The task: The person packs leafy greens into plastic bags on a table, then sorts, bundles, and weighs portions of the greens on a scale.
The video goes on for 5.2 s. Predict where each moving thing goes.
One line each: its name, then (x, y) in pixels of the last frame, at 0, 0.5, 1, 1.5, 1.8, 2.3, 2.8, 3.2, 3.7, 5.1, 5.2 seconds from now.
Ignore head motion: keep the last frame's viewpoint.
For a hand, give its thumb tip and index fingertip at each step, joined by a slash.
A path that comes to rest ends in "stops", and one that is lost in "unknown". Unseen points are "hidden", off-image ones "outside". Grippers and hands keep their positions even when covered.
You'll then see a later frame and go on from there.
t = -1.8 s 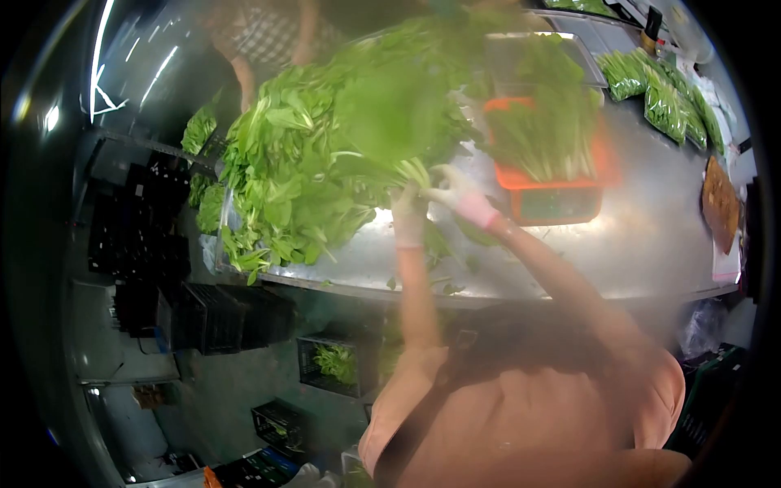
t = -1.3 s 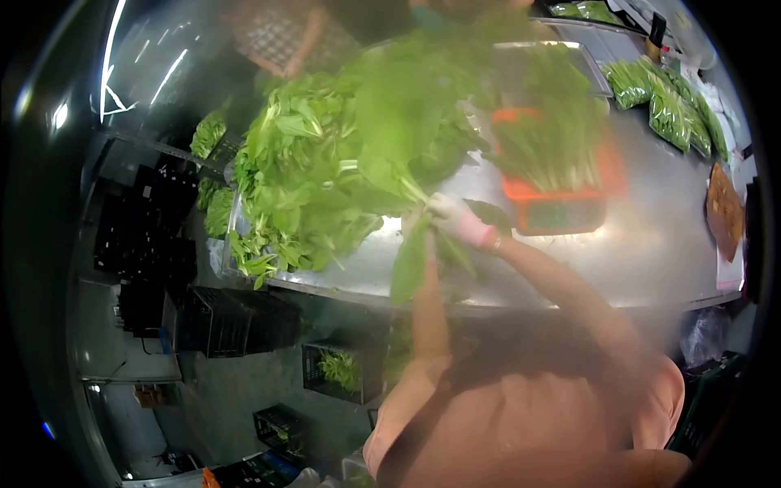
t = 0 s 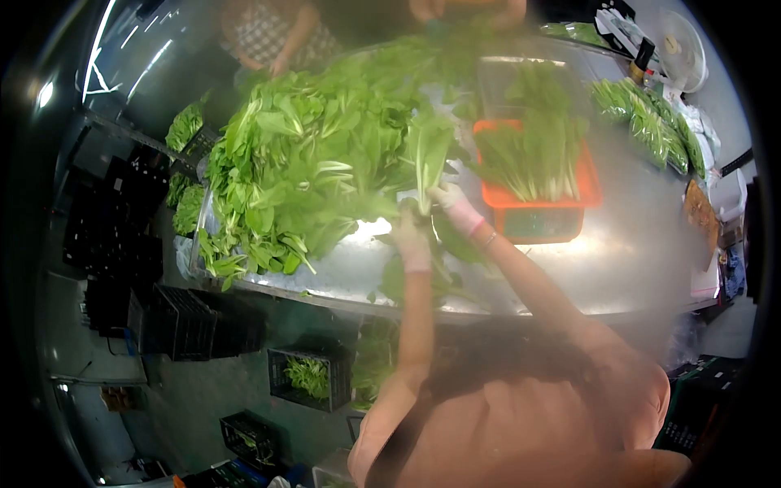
large bok choy head: (427, 152) (432, 155) (570, 122) (563, 146) stops
bunch of loose bok choy leaves: hidden hidden (378, 210) (361, 228) (363, 257) (378, 278) (365, 266) (388, 255) (393, 220) (397, 189) (402, 176)
broad dark green leaf: (461, 238) (461, 238) (461, 238) (461, 238) (461, 238) (461, 238) (461, 238) (441, 231) (444, 231) hidden hidden
left hand: (401, 209)/(399, 202) (409, 207)/(411, 203) (415, 228)/(415, 225) (414, 257)/(408, 253) (389, 296)/(389, 297) (414, 297)/(406, 286) (412, 291)/(405, 285) (431, 269)/(431, 264) (416, 252)/(414, 244) (422, 214)/(414, 205) (429, 207)/(423, 200)
right hand: (430, 189)/(423, 190) (429, 202)/(426, 202) (540, 162)/(543, 154) (561, 186)/(576, 174) (469, 264)/(483, 230) (437, 255)/(449, 223) (450, 261)/(451, 251) (451, 262)/(454, 257) (435, 253)/(436, 254) (442, 208)/(443, 212) (442, 205)/(444, 205)

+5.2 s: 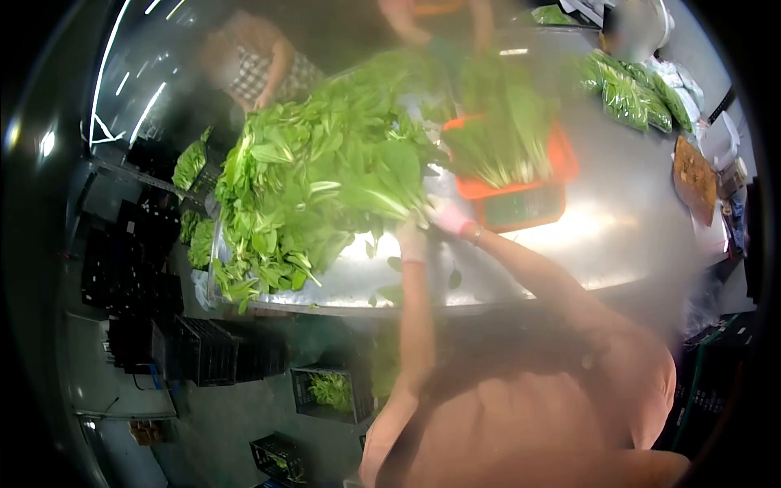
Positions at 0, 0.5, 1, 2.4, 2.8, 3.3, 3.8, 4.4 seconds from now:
bunch of loose bok choy leaves: (384, 185) (356, 186) (341, 287) hidden hidden hidden hidden hidden
left hand: (414, 210)/(409, 204) (389, 213)/(393, 204) (371, 307)/(366, 301) (409, 184)/(382, 170) (412, 157)/(383, 145) (394, 199)/(392, 172) (405, 195)/(411, 167) (368, 143)/(368, 143)
right hand: (424, 206)/(428, 207) (400, 226)/(405, 220) (410, 285)/(406, 263) (412, 208)/(414, 202) (416, 153)/(422, 151) (400, 208)/(397, 206) (422, 233)/(418, 234) (419, 158)/(443, 146)

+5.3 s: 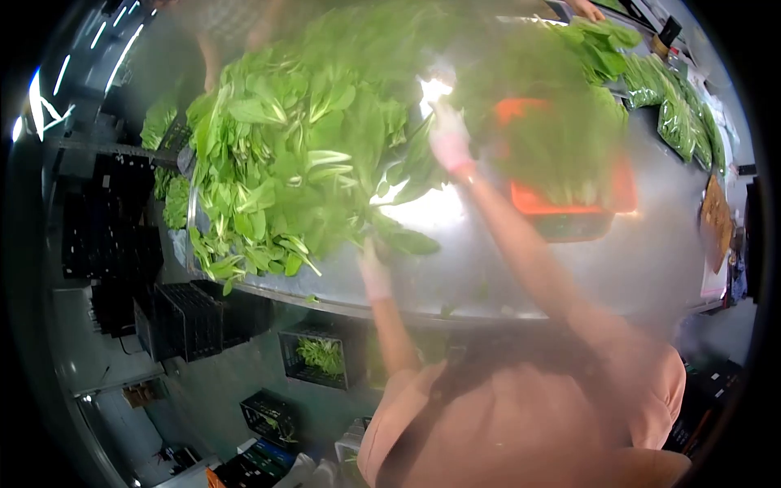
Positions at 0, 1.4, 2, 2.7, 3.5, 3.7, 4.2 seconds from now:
slender bok choy stalk: (364, 195) hidden (402, 240) (378, 209) (414, 234) (477, 214) (610, 164)
left hand: (367, 236)/(372, 230) (279, 345)/(281, 352) (374, 238)/(373, 223) (420, 249)/(420, 237) (465, 268)/(453, 262) (503, 265)/(498, 260) (532, 247)/(517, 225)
right hand: (437, 121)/(431, 103) (389, 233)/(391, 209) (406, 233)/(403, 211) (419, 243)/(419, 231) (492, 285)/(491, 262) (509, 281)/(510, 256) (608, 213)/(615, 192)

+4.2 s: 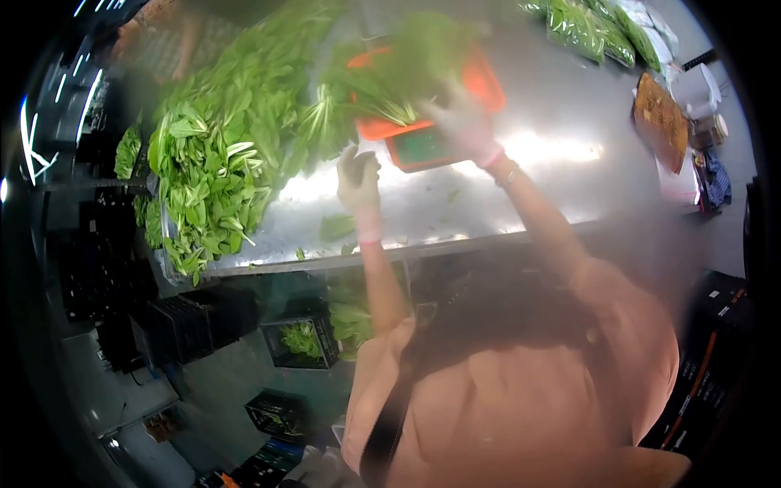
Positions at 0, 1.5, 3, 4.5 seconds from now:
slender bok choy stalk: (430, 67) (450, 60) stops
dark leafy bok choy bunch: (317, 122) (325, 94) (297, 154) (297, 188)
left hand: (373, 163)/(356, 149) (304, 105)/(301, 99) (317, 173)/(326, 167) (316, 193)/(315, 184)
right hand: (417, 105)/(426, 86) (330, 89)/(338, 93) (331, 149)/(325, 159) (326, 191)/(323, 184)

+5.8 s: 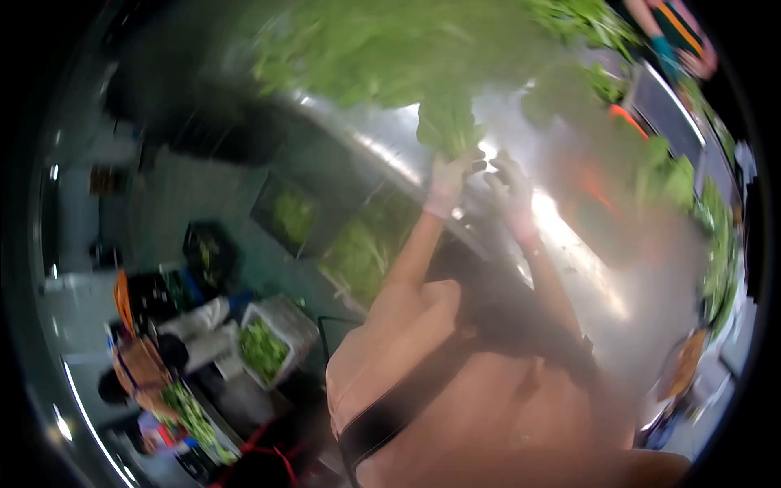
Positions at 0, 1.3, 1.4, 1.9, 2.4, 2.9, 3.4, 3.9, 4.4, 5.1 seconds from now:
small bok choy sprig: hidden hidden hidden (561, 74) (536, 82) (458, 98) (496, 128) (494, 126) (459, 129) hidden
small leafy bok choy bunch: hidden (597, 86) (597, 86) (597, 86) (597, 86) (597, 86) (597, 86) (597, 86) (597, 86) (527, 127)
left hand: (470, 150)/(473, 144) (348, 198)/(327, 190) (394, 162)/(383, 143) (553, 71)/(551, 61) (522, 96)/(515, 92) (435, 119)/(449, 121) (475, 155)/(488, 151) (474, 170)/(481, 166) (479, 172)/(482, 164) (493, 117)/(491, 106)
right hand: (491, 177)/(494, 165) (531, 108)/(557, 96) (536, 116)/(553, 101) (526, 124)/(556, 112) (545, 143)/(553, 122) (509, 145)/(509, 147) (497, 156)/(495, 150) (499, 156)/(498, 154) (484, 167)/(482, 156) (516, 148)/(508, 147)

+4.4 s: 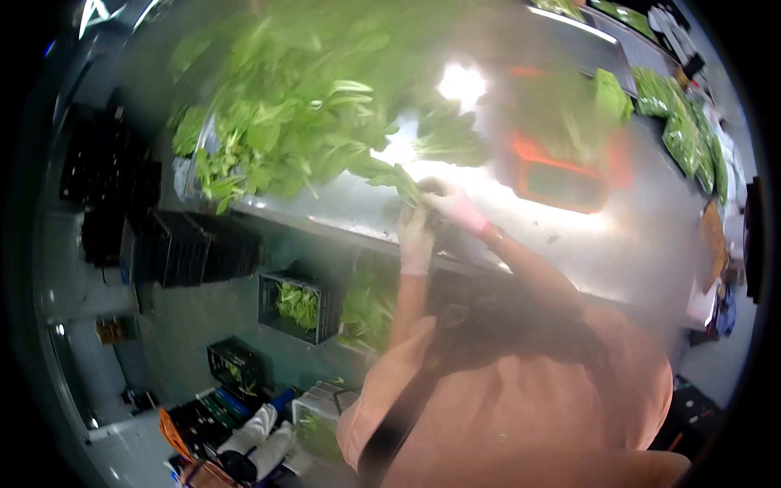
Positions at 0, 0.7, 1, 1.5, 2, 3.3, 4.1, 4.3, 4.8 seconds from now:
small leafy bok choy bunch: (448, 138) (450, 135) (450, 116) (457, 135) (428, 145) (405, 156) (412, 162) stops
left hand: (422, 203)/(423, 193) (418, 144)/(412, 135) (449, 157)/(442, 151) (451, 175)/(451, 170) (431, 180)/(438, 174) (428, 182)/(424, 174) (436, 195)/(432, 186) stops
right hand: (424, 196)/(420, 186) (450, 160)/(445, 162) (451, 137)/(451, 127) (454, 173)/(458, 150) (459, 133)/(449, 118) (442, 175)/(441, 170) (444, 175)/(439, 172) (442, 179)/(437, 173) (440, 181)/(435, 178)

